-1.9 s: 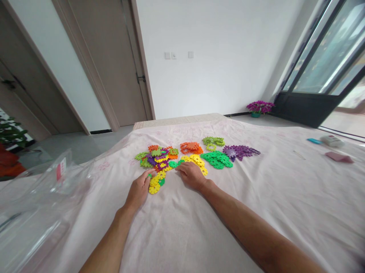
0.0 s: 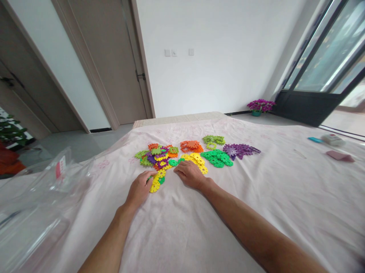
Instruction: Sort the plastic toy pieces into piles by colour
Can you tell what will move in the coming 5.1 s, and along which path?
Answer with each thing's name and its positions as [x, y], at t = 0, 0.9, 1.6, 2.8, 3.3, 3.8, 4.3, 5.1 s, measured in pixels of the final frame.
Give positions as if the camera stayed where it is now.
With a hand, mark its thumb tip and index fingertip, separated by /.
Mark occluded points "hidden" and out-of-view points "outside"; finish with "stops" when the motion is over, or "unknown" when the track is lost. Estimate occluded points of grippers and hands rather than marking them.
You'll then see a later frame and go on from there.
right hand: [177, 172]/[176, 173] [166, 188]/[161, 182] [167, 180]/[164, 181] [181, 168]/[176, 164] [176, 172]/[172, 172] [168, 188]/[160, 184] stops

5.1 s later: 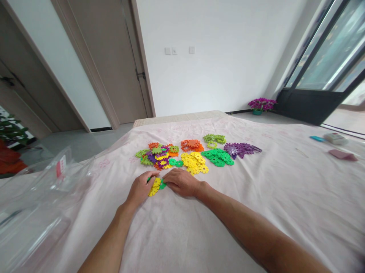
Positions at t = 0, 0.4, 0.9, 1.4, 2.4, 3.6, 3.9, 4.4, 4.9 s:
green plastic snowflake disc: [163, 184] [163, 184] [164, 185] [161, 183] [212, 151] hidden hidden hidden hidden
right hand: [169, 185]/[163, 184] [169, 184]/[163, 184] [166, 190]/[162, 181] [166, 184]/[165, 185] [211, 147]/[210, 150] [168, 178]/[164, 177] [184, 160]/[180, 159] [170, 178]/[165, 175] [164, 192]/[155, 180]

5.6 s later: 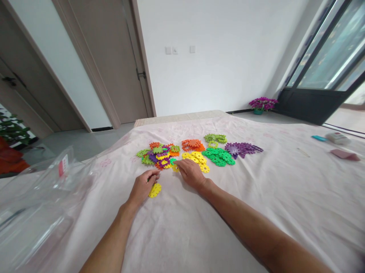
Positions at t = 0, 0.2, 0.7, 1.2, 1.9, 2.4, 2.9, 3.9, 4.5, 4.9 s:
green plastic snowflake disc: hidden hidden hidden hidden hidden hidden hidden [159, 193] [199, 152] [208, 152]
left hand: [157, 176]/[160, 172] [156, 176]/[160, 172] [156, 176]/[160, 172] [157, 176]/[160, 173] [157, 176]/[161, 172] [157, 176]/[160, 172] [157, 176]/[160, 172] [152, 169]/[153, 165] [156, 173]/[158, 170] [155, 172]/[157, 170]
right hand: [178, 167]/[174, 165] [186, 161]/[182, 159] [169, 185]/[163, 180] [169, 188]/[165, 185] [170, 183]/[168, 186] [170, 183]/[167, 185] [170, 183]/[167, 185] [162, 197]/[156, 192] [200, 150]/[197, 148] [206, 149]/[201, 146]

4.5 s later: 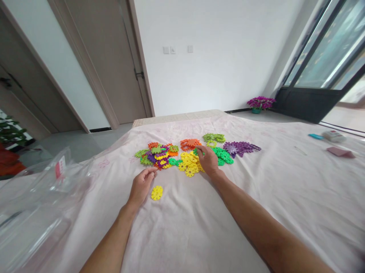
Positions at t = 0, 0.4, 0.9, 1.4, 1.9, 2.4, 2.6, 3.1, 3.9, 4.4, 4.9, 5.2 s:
green plastic snowflake disc: [198, 152] [207, 151] hidden hidden hidden hidden hidden hidden hidden hidden hidden hidden
yellow plastic snowflake disc: [158, 191] [158, 191] [155, 195] [164, 181] [190, 157] hidden hidden hidden hidden hidden hidden hidden
right hand: [198, 150]/[195, 147] [205, 148]/[200, 146] [158, 205]/[151, 198] [167, 182]/[160, 178] [189, 157]/[184, 153] [160, 207]/[156, 203] [162, 194]/[157, 195] [183, 161]/[178, 157] [171, 176]/[171, 177] [174, 173]/[173, 174] stops

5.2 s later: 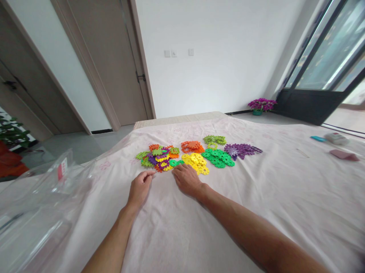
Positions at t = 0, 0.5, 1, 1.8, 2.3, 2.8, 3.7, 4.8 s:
left hand: [152, 176]/[155, 173] [152, 177]/[156, 173] [152, 177]/[156, 174] [152, 177]/[156, 174] [151, 177]/[155, 174] [151, 178]/[155, 171] [178, 167]/[183, 161] [168, 166]/[171, 168]
right hand: [174, 175]/[174, 176] [174, 175]/[175, 177] [174, 176]/[174, 177] [174, 176]/[174, 177] [174, 175]/[173, 176] [174, 175]/[174, 175] [180, 172]/[177, 173] [190, 164]/[183, 162]

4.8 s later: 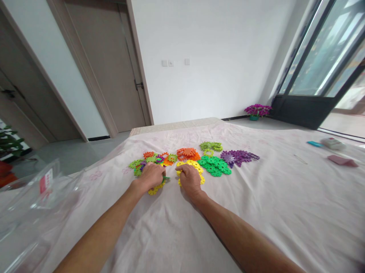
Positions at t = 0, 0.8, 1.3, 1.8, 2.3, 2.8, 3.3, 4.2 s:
heap of mixed-colour plastic toy pieces: [152, 169] [149, 177] [148, 189] [146, 197] [143, 207] stops
lime green square toy piece: [172, 158] [169, 169] [169, 190] [169, 190] [169, 190] [169, 190] [174, 190] hidden
left hand: [161, 175]/[165, 177] [173, 173]/[168, 166] [160, 156]/[155, 151] unknown
right hand: [184, 173]/[177, 171] [184, 174]/[176, 173] [183, 174]/[175, 174] [166, 185]/[164, 181] [163, 187]/[168, 191] [165, 185]/[166, 189] [172, 200]/[166, 190] unknown

